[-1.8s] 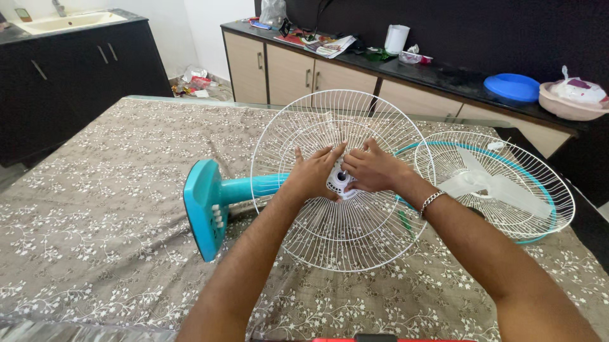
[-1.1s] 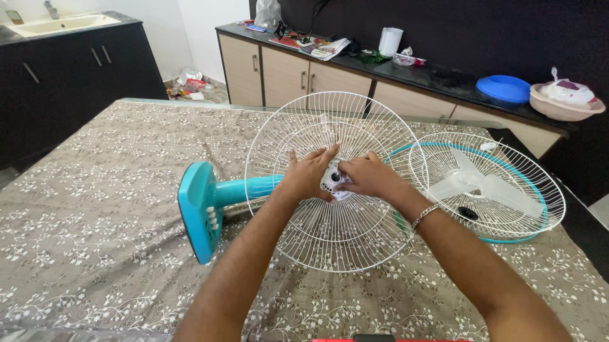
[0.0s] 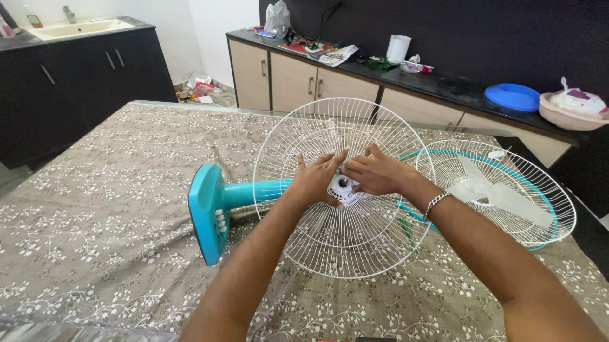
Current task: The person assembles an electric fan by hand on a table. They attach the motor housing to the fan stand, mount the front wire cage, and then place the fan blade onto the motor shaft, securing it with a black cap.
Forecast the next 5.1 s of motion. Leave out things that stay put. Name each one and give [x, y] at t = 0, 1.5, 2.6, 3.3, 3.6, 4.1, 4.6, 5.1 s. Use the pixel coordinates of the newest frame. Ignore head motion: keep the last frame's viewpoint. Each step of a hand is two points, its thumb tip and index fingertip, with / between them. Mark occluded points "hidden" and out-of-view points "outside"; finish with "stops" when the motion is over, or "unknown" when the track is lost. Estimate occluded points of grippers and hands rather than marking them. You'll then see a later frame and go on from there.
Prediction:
black round blade cap: [475, 219] [475, 219] [475, 219] [475, 221] [462, 190] [288, 337] stops
left hand: [340, 214]/[344, 149] [333, 212]/[340, 164] [259, 160]/[263, 160] [268, 164]/[260, 160] [299, 176]/[291, 162] [364, 204]/[355, 182] [352, 293]/[350, 263] [336, 243]/[346, 233]
right hand: [354, 193]/[347, 171] [344, 192]/[362, 183] [438, 206]/[426, 213] [470, 217]/[480, 200] [467, 182]/[477, 176] [422, 178]/[429, 177] [348, 263]/[349, 257] [309, 317]/[312, 302]

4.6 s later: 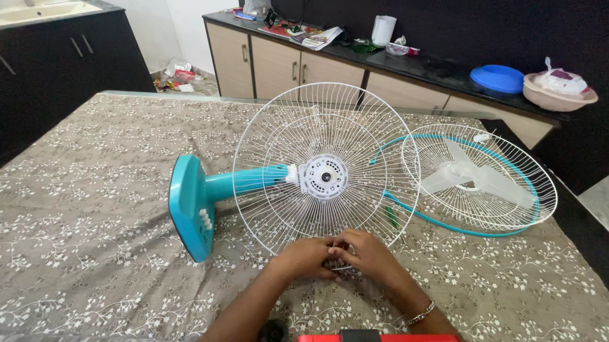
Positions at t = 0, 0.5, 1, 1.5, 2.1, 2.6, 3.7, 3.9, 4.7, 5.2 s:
black round blade cap: [273, 331] [273, 331] [299, 307] [323, 284] [422, 236] [428, 232] stops
translucent three-wing fan blade: [462, 172] [462, 172] [462, 172] [462, 172] [462, 172] [462, 172] [459, 166] [460, 163] [460, 163] [482, 62]
left hand: [337, 283]/[335, 253] [320, 233]/[330, 223] [308, 218]/[312, 203] [319, 220]/[319, 210] [312, 193]/[313, 177] [329, 185]/[330, 174] [326, 184]/[332, 174] [323, 184]/[331, 172] [318, 183]/[322, 164] [301, 149]/[298, 139]
right hand: [332, 253]/[333, 247] [293, 311]/[296, 295] outside [316, 299]/[315, 283] [410, 239]/[423, 228] [453, 178]/[475, 183] [433, 170]/[438, 177] [447, 166]/[449, 169] [441, 166]/[467, 169] [479, 130]/[484, 121]

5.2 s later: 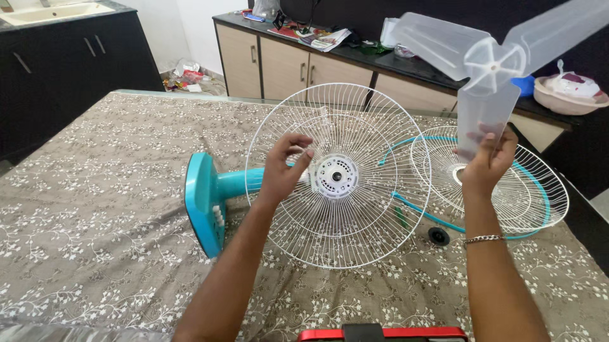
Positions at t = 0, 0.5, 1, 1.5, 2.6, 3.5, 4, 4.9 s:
black round blade cap: [439, 236] [439, 236] [439, 236] [439, 236] [452, 211] [341, 182] stops
translucent three-wing fan blade: [494, 66] [361, 165] [335, 182] [339, 180] stops
left hand: [311, 151]/[308, 141] [323, 174]/[307, 138] [327, 174]/[327, 168] [332, 171]/[331, 171] [326, 160]/[307, 147] [338, 191]/[343, 173] [340, 192]/[340, 174] [341, 194]/[337, 174]
right hand: [490, 135]/[495, 126] [422, 181]/[420, 169] [394, 197]/[389, 188] [407, 194]/[409, 184] [443, 211]/[448, 203] [356, 183]/[358, 171] [361, 216]/[383, 223] [366, 197]/[373, 196]

